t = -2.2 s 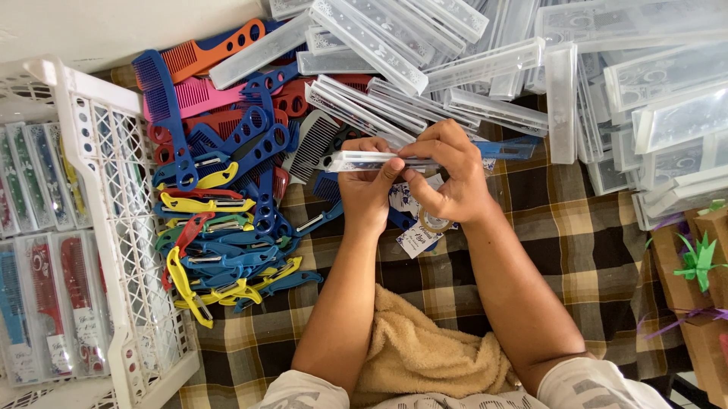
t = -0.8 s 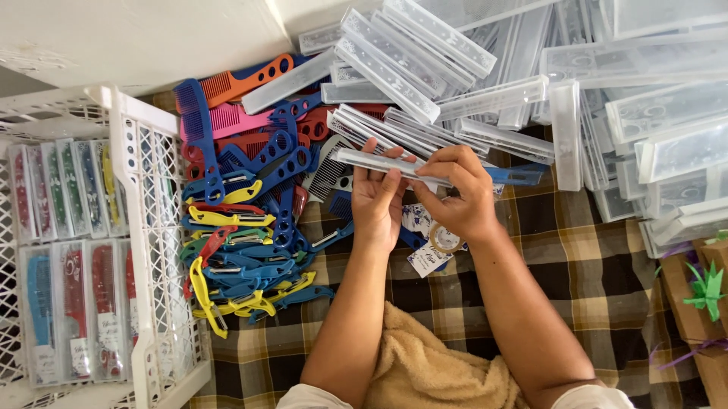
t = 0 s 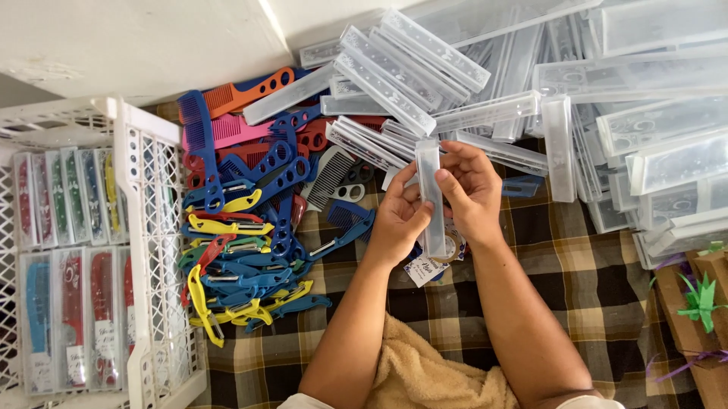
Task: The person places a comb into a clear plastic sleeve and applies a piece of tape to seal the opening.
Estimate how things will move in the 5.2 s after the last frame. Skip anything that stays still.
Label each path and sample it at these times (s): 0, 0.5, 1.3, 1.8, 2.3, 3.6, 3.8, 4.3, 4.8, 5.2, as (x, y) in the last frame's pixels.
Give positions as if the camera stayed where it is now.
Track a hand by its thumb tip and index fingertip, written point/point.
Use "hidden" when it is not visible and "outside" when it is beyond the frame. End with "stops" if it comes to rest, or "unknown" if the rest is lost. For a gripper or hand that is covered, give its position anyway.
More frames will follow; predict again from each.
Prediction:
clear plastic sleeve with blue item: (431, 198) (418, 214) (418, 223) (423, 221) (433, 220) stops
left hand: (434, 207)/(421, 162) (387, 183)/(381, 170) (387, 183)/(392, 177) (390, 180)/(401, 169) (395, 182)/(408, 170) (396, 187)/(401, 177) (400, 187)/(407, 182) (405, 182)/(413, 178) (398, 180)/(391, 164) (399, 181)/(392, 167)
right hand: (442, 169)/(446, 145) (417, 192)/(427, 156) (412, 200)/(414, 170) (413, 201)/(415, 174) (417, 196)/(419, 172) (419, 196)/(418, 172) (425, 195)/(425, 176) (424, 185)/(425, 174) (417, 184)/(415, 174) (418, 184)/(421, 155)

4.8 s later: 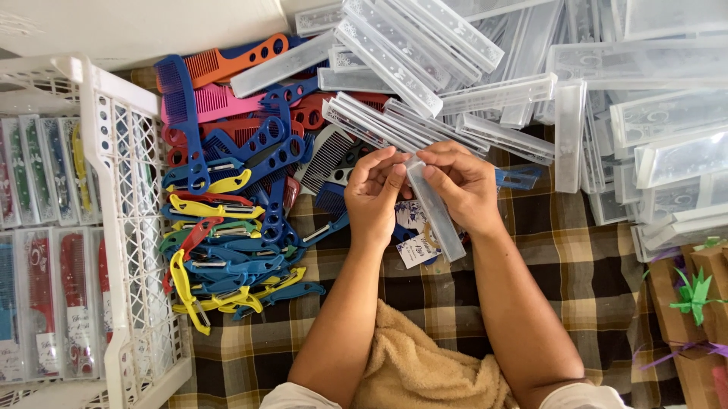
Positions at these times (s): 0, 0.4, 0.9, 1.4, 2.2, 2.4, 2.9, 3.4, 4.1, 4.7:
clear plastic sleeve with blue item: (436, 210) (436, 212) (434, 214) (436, 216) (430, 213) (426, 210) (419, 211) stops
left hand: (401, 166)/(393, 149) (402, 167)/(394, 152) (415, 170)/(397, 148) (411, 169)/(390, 149) (402, 166)/(408, 161) (399, 163)/(404, 157) (403, 161)/(406, 155) (400, 162)/(404, 156) (400, 163)/(405, 159) (403, 164)/(407, 161)
right hand: (421, 172)/(419, 160) (422, 171)/(426, 140) (425, 165)/(437, 134) (426, 167)/(435, 140) (420, 168)/(427, 138) (422, 166)/(420, 144) (417, 168)/(415, 151) (418, 166)/(416, 151) (419, 165)/(416, 156) (419, 165)/(416, 159)

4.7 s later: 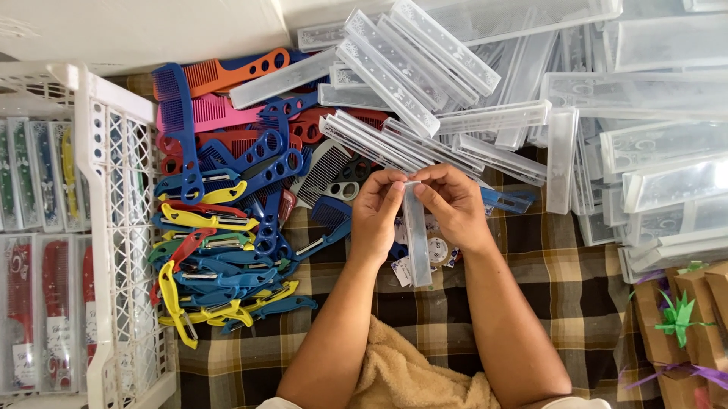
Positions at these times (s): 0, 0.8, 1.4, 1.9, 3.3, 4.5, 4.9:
clear plastic sleeve with blue item: (416, 233) (430, 242) (463, 238) (449, 238) (394, 233) (404, 242) (396, 252)
small yellow-cored tape roll: (437, 250) (437, 250) (437, 250) (437, 250) (425, 201) (424, 193) (416, 197)
left hand: (401, 184)/(405, 181) (410, 186)/(412, 177) (420, 191)/(417, 188) (415, 187)/(419, 179) (383, 184)/(394, 166) (429, 203)/(419, 190) (416, 204)/(411, 187)
right hand: (417, 185)/(413, 178) (425, 184)/(420, 175) (429, 183)/(422, 178) (430, 176)/(424, 171) (434, 195)/(437, 184) (423, 186)/(428, 170) (424, 192)/(431, 181)

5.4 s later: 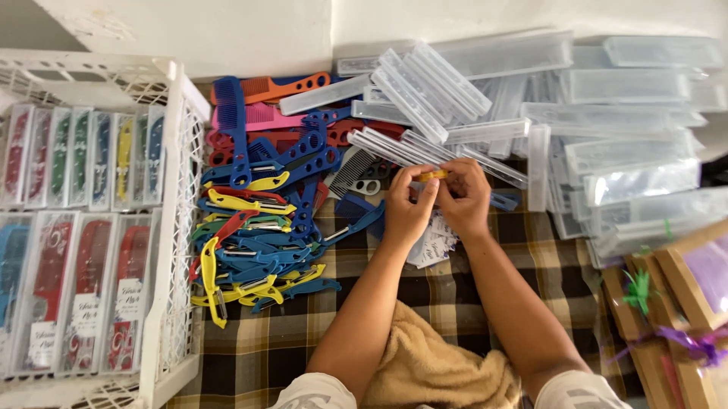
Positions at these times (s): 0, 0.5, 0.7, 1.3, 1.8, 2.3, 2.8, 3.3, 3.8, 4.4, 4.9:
small yellow-cored tape roll: (430, 176) (424, 174) (422, 177) (429, 183) (425, 185) (423, 184) (422, 185) (419, 186) (415, 182) (414, 181) (417, 166)
blue-handled cutter: (500, 200) (500, 200) (475, 189) (484, 191) stops
white printed label card: hidden hidden hidden (531, 365) (499, 292) hidden hidden hidden hidden hidden hidden
left hand: (438, 181)/(435, 171) (430, 178)/(428, 168) (424, 179)/(420, 171) (421, 179)/(418, 172) (416, 178)/(414, 172) (415, 179)/(415, 172) (413, 181)/(413, 173) (410, 181)/(410, 174) (407, 178)/(408, 172) (407, 174)/(407, 169) (404, 171)/(406, 164)
right hand: (438, 175)/(441, 167) (432, 176)/(430, 164) (481, 196)/(483, 182) (518, 311)/(513, 293) (489, 304)/(499, 287) (515, 365)/(520, 325) (540, 334)/(575, 299) (495, 319)/(504, 308) (470, 313)/(469, 309) (452, 160)/(456, 156) (427, 165)/(422, 159)

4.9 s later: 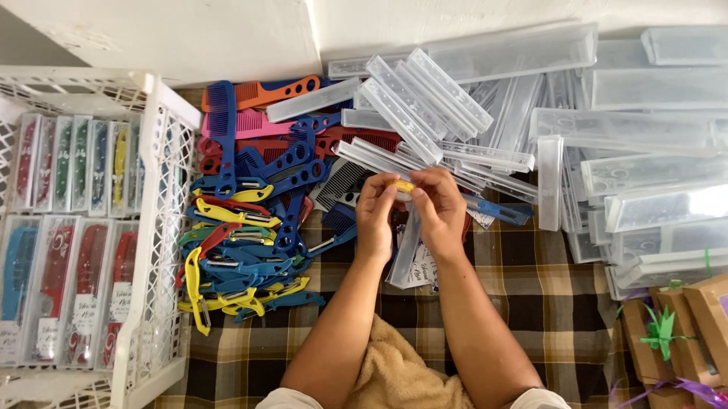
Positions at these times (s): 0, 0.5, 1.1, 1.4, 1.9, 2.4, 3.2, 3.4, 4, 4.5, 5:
small yellow-cored tape roll: (404, 186) (403, 187) (399, 190) (406, 190) (407, 191) (402, 190) (401, 191) (404, 191) (426, 190) (417, 197) (413, 199)
left hand: (394, 187)/(397, 178) (396, 189)/(398, 175) (397, 191)/(397, 176) (397, 190)/(397, 176) (395, 189)/(397, 174) (390, 188)/(394, 171) (400, 194)/(398, 174) (392, 190)/(396, 174) (424, 209)/(419, 200) (422, 210)/(423, 205) (413, 217)/(420, 214)
right hand: (416, 185)/(410, 178) (418, 186)/(412, 184) (414, 187)/(412, 185) (423, 186)/(415, 189) (418, 188)/(410, 186) (412, 192)/(406, 185) (415, 192)/(406, 187) (419, 190)/(409, 188) (437, 184)/(429, 174) (427, 182)/(419, 179) (420, 180)/(410, 181)

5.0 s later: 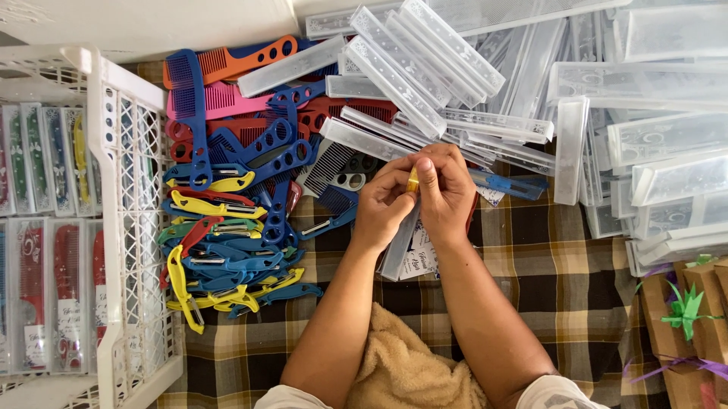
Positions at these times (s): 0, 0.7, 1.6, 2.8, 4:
left hand: (414, 198)/(421, 194) (414, 199)/(423, 192) (422, 192)/(431, 178) (418, 200)/(430, 193) (419, 202)/(431, 192)
right hand: (423, 159)/(410, 158) (424, 156)/(410, 159) (433, 150)/(416, 154) (433, 153)/(416, 169) (445, 148)/(426, 175)

